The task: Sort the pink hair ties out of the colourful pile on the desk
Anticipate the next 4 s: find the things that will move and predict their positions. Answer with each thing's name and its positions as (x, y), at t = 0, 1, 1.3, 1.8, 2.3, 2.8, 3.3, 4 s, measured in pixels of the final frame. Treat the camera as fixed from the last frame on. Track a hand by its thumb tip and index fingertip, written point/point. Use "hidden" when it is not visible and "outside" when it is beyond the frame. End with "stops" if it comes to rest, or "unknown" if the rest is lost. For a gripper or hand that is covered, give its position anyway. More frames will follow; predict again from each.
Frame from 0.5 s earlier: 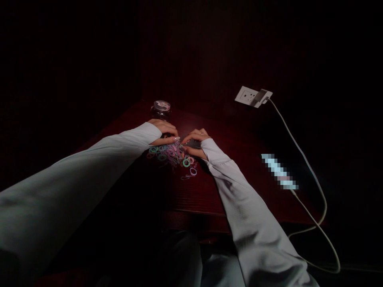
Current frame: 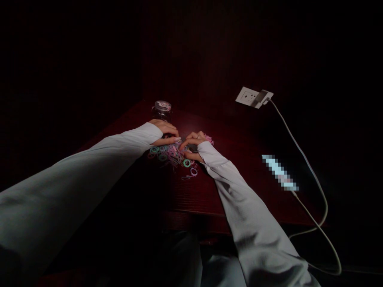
small pink hair tie: (180, 147) (184, 137) (182, 138) (183, 139) (195, 137) (213, 141) (215, 139) (212, 142)
right hand: (182, 153)/(177, 151) (184, 137)/(183, 134) (185, 139)/(183, 135) (183, 140)/(183, 141) (195, 137)/(196, 138) (211, 140)/(213, 141) (216, 140)/(214, 138) (215, 140)/(211, 141)

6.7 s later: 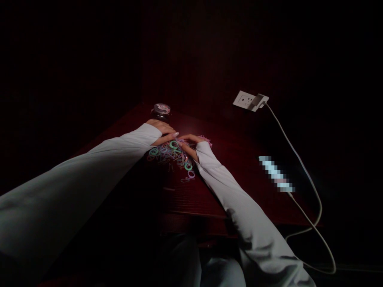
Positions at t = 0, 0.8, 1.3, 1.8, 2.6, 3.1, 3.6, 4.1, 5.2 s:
small lilac hair tie: hidden hidden hidden hidden (182, 148) (183, 143) (225, 138) (223, 145) (222, 147)
left hand: (177, 134)/(175, 139) (176, 134)/(172, 140) (177, 134)/(172, 141) (177, 137)/(172, 141) (176, 140)/(170, 144) stops
right hand: (174, 142)/(175, 142) (168, 178)/(163, 153) (168, 172)/(163, 148) (181, 151)/(176, 142) (178, 149)/(182, 150) (180, 140)/(184, 145) (224, 131)/(227, 137) (221, 143)/(225, 148) (182, 137)/(185, 146)

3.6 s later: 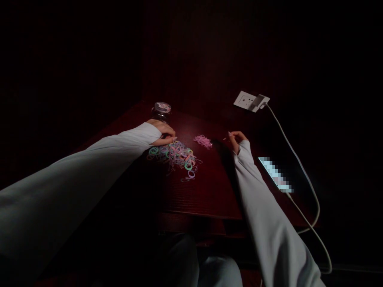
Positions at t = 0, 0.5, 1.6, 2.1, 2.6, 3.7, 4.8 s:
small lilac hair tie: (226, 138) (223, 145) (222, 147) (222, 147) (222, 147) hidden hidden
small pink hair tie: hidden hidden hidden hidden hidden (197, 149) (200, 160)
right hand: (225, 130)/(228, 137) (221, 143)/(225, 148) (183, 136)/(185, 145) (184, 150)/(181, 149) (183, 149)/(181, 147) (194, 146)/(198, 150) (202, 164)/(203, 160)

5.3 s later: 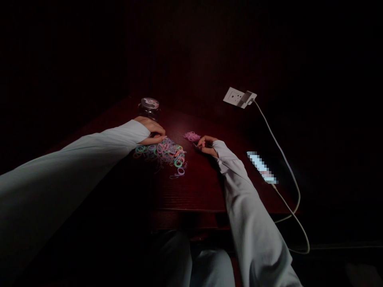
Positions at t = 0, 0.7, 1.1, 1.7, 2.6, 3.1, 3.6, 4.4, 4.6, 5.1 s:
small pink hair tie: (196, 146) (200, 135) hidden hidden hidden hidden hidden hidden hidden hidden
small lilac hair tie: hidden hidden (186, 152) (189, 146) (213, 142) stops
right hand: (197, 148)/(199, 146) (201, 134)/(200, 133) (185, 153)/(184, 149) (190, 147)/(191, 147) (213, 142)/(215, 143) (218, 137)/(216, 141) (209, 131)/(206, 132) (174, 149)/(172, 146) stops

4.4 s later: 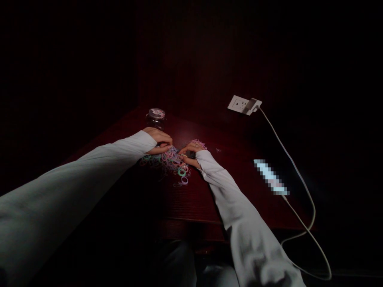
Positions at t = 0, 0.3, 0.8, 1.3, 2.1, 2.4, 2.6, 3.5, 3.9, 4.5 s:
small lilac hair tie: hidden hidden hidden (177, 149) (178, 145) (178, 146) (178, 146) (224, 148) (219, 151) hidden
left hand: (169, 145)/(167, 149) (168, 145)/(167, 149) (170, 146)/(165, 150) (171, 146)/(171, 149) (176, 146)/(173, 149) (175, 146)/(173, 149) (175, 147)/(172, 150) stops
right hand: (179, 157)/(177, 154) (177, 158)/(176, 153) (176, 158)/(178, 155) (173, 148)/(178, 150) (173, 141)/(179, 147) (174, 141)/(178, 146) (174, 143)/(177, 148) (225, 146)/(225, 149) (220, 149)/(221, 151) (216, 149)/(216, 148)

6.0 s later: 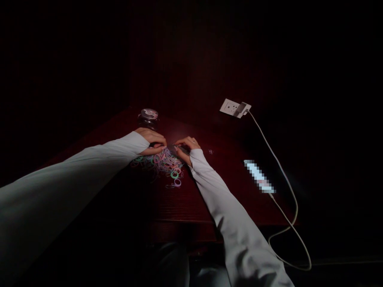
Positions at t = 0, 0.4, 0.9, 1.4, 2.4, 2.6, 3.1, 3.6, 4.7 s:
small pink hair tie: hidden hidden (169, 152) (170, 149) (170, 147) (172, 146) (173, 146) (199, 142) hidden
right hand: (172, 147)/(171, 146) (169, 159)/(169, 155) (168, 155)/(170, 154) (167, 146)/(173, 151) (167, 143)/(164, 148) (167, 142)/(166, 147) (172, 142)/(174, 146) (197, 140)/(198, 142) unknown

